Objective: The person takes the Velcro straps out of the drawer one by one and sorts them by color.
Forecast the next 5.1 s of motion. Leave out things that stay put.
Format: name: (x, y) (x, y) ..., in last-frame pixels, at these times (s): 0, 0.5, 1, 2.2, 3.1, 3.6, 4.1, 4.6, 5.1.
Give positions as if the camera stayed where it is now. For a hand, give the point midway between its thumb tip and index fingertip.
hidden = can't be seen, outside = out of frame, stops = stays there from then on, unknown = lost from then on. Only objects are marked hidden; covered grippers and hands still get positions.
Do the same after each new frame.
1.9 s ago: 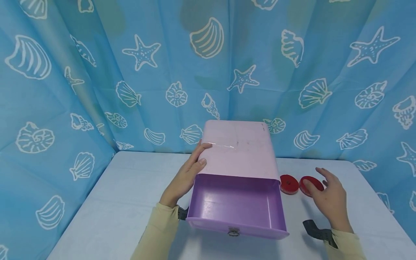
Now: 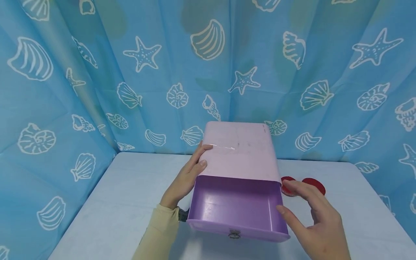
purple plastic drawer: (238, 209) (238, 209) (238, 209) (238, 209) (238, 209) (238, 207) (238, 206) (239, 202) (238, 199)
right hand: (280, 189) (265, 213) (258, 228) (242, 252) (232, 245) (230, 235) (233, 233) (235, 224) (235, 219)

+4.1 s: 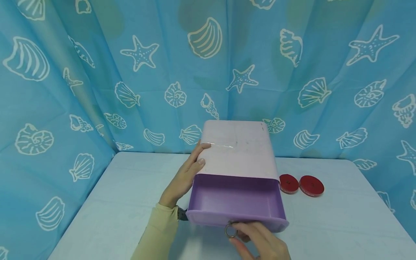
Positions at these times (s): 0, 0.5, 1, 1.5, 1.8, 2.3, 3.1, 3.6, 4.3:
purple plastic drawer: (237, 204) (237, 200) (237, 197) (237, 194) (237, 190) (237, 187) (236, 182) stops
right hand: (232, 231) (234, 222) (233, 217) (235, 209) (235, 203) (235, 197) (235, 190) (236, 189) (240, 194)

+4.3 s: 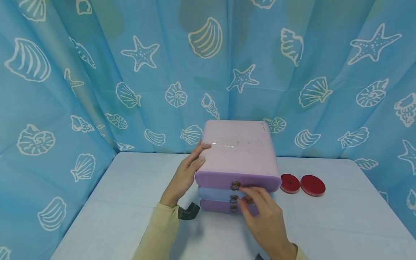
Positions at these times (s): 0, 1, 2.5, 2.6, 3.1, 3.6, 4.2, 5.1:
blue plastic drawer: (234, 196) (234, 196) (234, 195) (234, 195) (234, 199) (234, 199) (234, 203) (235, 213)
right hand: (241, 194) (239, 200) (237, 202) (237, 202) (236, 207) (236, 208) (236, 216) (236, 235)

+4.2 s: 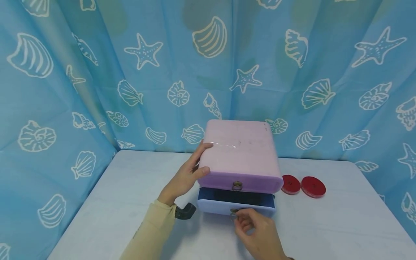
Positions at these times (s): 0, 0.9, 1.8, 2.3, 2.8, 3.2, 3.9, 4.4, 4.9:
blue plastic drawer: (236, 204) (236, 213) stops
right hand: (237, 216) (237, 235) (241, 239) (257, 230) (264, 207) (260, 204) (254, 212) (256, 216) (256, 216)

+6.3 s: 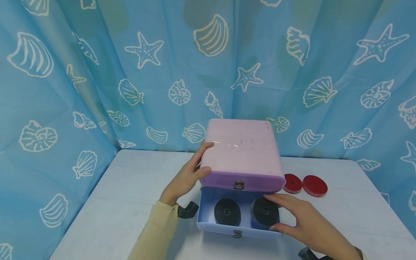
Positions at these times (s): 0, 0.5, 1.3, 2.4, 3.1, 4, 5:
small black Velcro strap roll: (265, 212) (278, 211) (293, 204) (295, 199) (295, 201) stops
right hand: (267, 207) (279, 208) (293, 202) (296, 198) (296, 199) (296, 202) (298, 195)

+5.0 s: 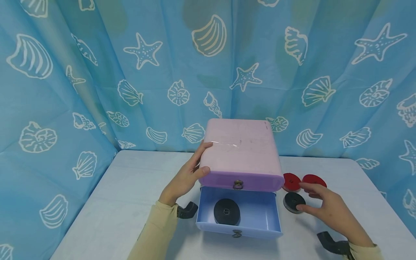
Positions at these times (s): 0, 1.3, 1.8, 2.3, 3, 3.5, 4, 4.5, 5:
large black Velcro strap roll: (227, 212) (227, 212) (227, 212) (227, 212) (227, 212) (227, 212) (228, 211) (235, 208) (250, 208)
right hand: (297, 194) (266, 202) (247, 204) (235, 204) (231, 209) (232, 210) (231, 207) (238, 204) (253, 203)

